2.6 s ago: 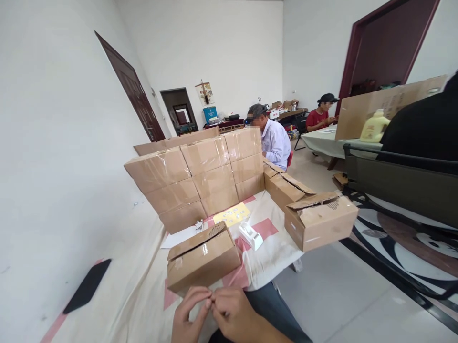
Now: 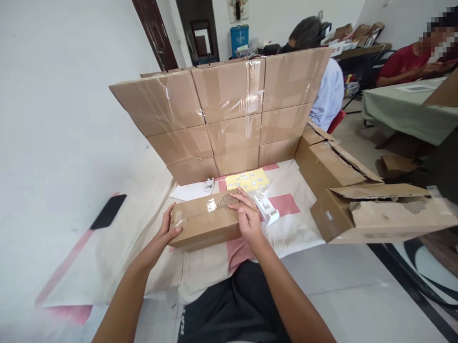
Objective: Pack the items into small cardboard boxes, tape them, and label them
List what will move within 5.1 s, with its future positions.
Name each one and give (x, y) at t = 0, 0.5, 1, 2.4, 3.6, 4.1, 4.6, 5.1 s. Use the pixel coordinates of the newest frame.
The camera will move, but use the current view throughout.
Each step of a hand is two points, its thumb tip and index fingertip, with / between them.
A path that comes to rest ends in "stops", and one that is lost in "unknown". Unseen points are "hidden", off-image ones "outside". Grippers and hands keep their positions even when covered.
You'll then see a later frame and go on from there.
small cardboard box: (209, 222) (206, 229) (207, 235) stops
strip of clear tape: (178, 219) (176, 230) hidden hidden hidden hidden hidden hidden
left hand: (182, 220)/(176, 202) (165, 231)/(174, 225) (182, 170)/(179, 172) (251, 174)/(249, 180) (252, 175)/(250, 179) (252, 175)/(250, 179) (252, 177)/(247, 179) (254, 176)/(252, 180)
right hand: (239, 207)/(226, 208) (262, 177)/(259, 173) (256, 176)/(257, 178) (252, 177)/(253, 177) (255, 175)/(252, 179) (253, 176)/(251, 179) (254, 176)/(250, 180) (255, 177)/(254, 171)

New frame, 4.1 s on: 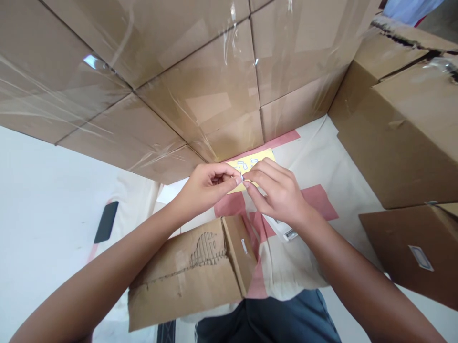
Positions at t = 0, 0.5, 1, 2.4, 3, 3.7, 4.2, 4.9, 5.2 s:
small white label with blue border: (242, 178) (240, 180) (246, 184) (248, 193) (245, 185) (248, 196) (248, 198) (246, 200) (242, 196)
left hand: (245, 181)/(242, 185) (244, 184)/(238, 186) (243, 193)/(241, 198) (248, 195)/(248, 200) (242, 190)/(240, 194) (249, 198)/(244, 200) (250, 198)/(245, 202) (244, 201)/(238, 211) (235, 202)/(233, 208)
right hand: (247, 181)/(244, 187) (249, 182)/(242, 188) (247, 192)/(241, 184) (245, 192)/(252, 199) (246, 188)/(260, 202) (245, 196)/(263, 210) (245, 199)/(262, 211) (240, 202)/(256, 215) (239, 198)/(253, 201)

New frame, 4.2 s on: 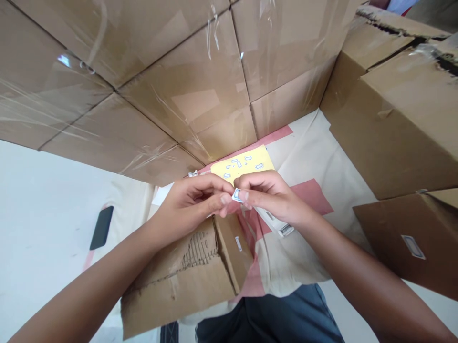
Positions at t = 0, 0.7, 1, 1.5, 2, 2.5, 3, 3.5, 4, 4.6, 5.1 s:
small white label with blue border: (238, 195) (236, 198) (233, 193) (229, 190) stops
left hand: (239, 194)/(235, 200) (234, 198)/(229, 209) (225, 199)/(224, 207) (223, 192)/(225, 195) (222, 193)/(224, 197) (222, 194)/(223, 196) (225, 199)/(223, 201) (219, 198)/(222, 200) (222, 197)/(220, 201) (219, 201)/(222, 201) (217, 200)/(219, 203)
right hand: (234, 196)/(253, 208) (229, 200)/(248, 212) (229, 196)/(244, 198) (232, 194)/(236, 202) (233, 195)/(233, 201) (235, 196)/(235, 203) (233, 197)/(237, 208) (234, 197)/(240, 210) (237, 195)/(241, 209) (234, 197)/(236, 208) (234, 194)/(233, 203)

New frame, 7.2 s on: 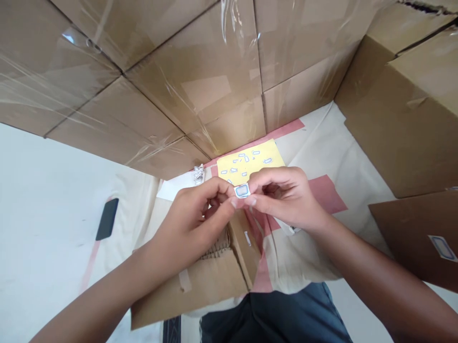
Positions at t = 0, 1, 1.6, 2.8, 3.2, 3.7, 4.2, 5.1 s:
small white label with blue border: (242, 191) (239, 189) (240, 191) (238, 189) (258, 166) (239, 186) (248, 171) (252, 163)
white label backing scrap: hidden hidden hidden hidden (249, 165) (231, 187) (215, 188) (185, 253)
left hand: (238, 197)/(236, 208) (232, 196)/(238, 195) (226, 193)/(232, 201) (226, 188)/(225, 200) (202, 174)/(199, 186) (224, 187)/(225, 193) (212, 192)/(212, 198) (166, 258)/(178, 254)
right hand: (240, 203)/(246, 200) (241, 196)/(247, 207) (245, 196)/(247, 210) (249, 192)/(249, 200) (262, 166)/(270, 173) (244, 188)/(251, 194) (252, 174)/(262, 180) (251, 162)/(253, 166)

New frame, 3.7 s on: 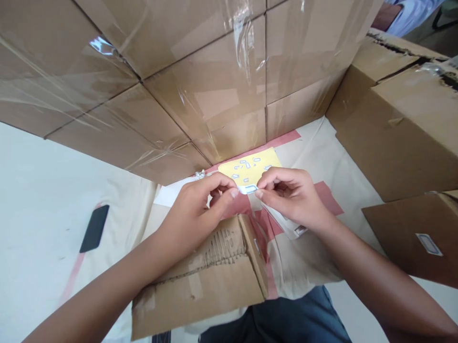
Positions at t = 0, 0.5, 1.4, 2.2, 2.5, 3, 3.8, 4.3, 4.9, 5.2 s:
small cardboard box: (200, 272) (200, 272) (200, 272) (200, 272) (200, 272) (200, 272) (209, 263) (211, 258) (212, 261) (206, 261)
small white label with blue border: (250, 190) (258, 176) (259, 168) hidden hidden (274, 301) (268, 238) (262, 246) (261, 226) (255, 226)
white label backing scrap: (243, 191) (226, 192) (201, 257) outside hidden hidden hidden hidden hidden hidden
left hand: (236, 191)/(236, 197) (224, 196)/(224, 202) (183, 263)/(192, 259) outside unknown
right hand: (255, 192)/(262, 197) (262, 179)/(271, 184) (258, 167)/(259, 172) unknown

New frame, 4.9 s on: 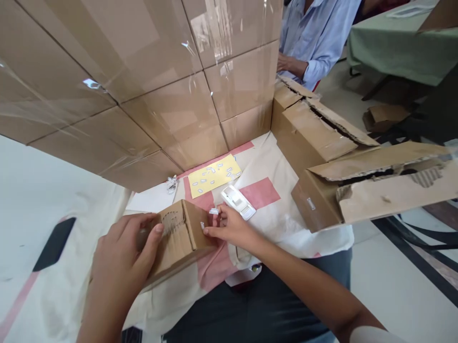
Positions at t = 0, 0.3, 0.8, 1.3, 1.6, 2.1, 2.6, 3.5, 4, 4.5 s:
small cardboard box: (172, 242) (167, 244) (163, 246) (158, 244) (159, 245) (156, 244) (153, 244) (312, 276) (437, 302) (443, 282)
small white label with blue border: (214, 211) (212, 213) (206, 227) (199, 236) (198, 237) (198, 236) (200, 233) hidden hidden hidden
left hand: (159, 226)/(157, 221) (156, 229)/(155, 222) (155, 234)/(154, 225) (159, 235)/(160, 222) (162, 236)/(162, 222) (167, 238)/(165, 224) (166, 235)/(166, 222) (126, 255)/(128, 249) (166, 241)/(170, 239) (174, 243)/(178, 244)
right hand: (201, 234)/(217, 222) (206, 233)/(216, 222) (208, 227)/(209, 234) (203, 239)/(205, 244) (207, 236)/(203, 239) (196, 237)/(215, 228) (197, 232)/(195, 217) unknown

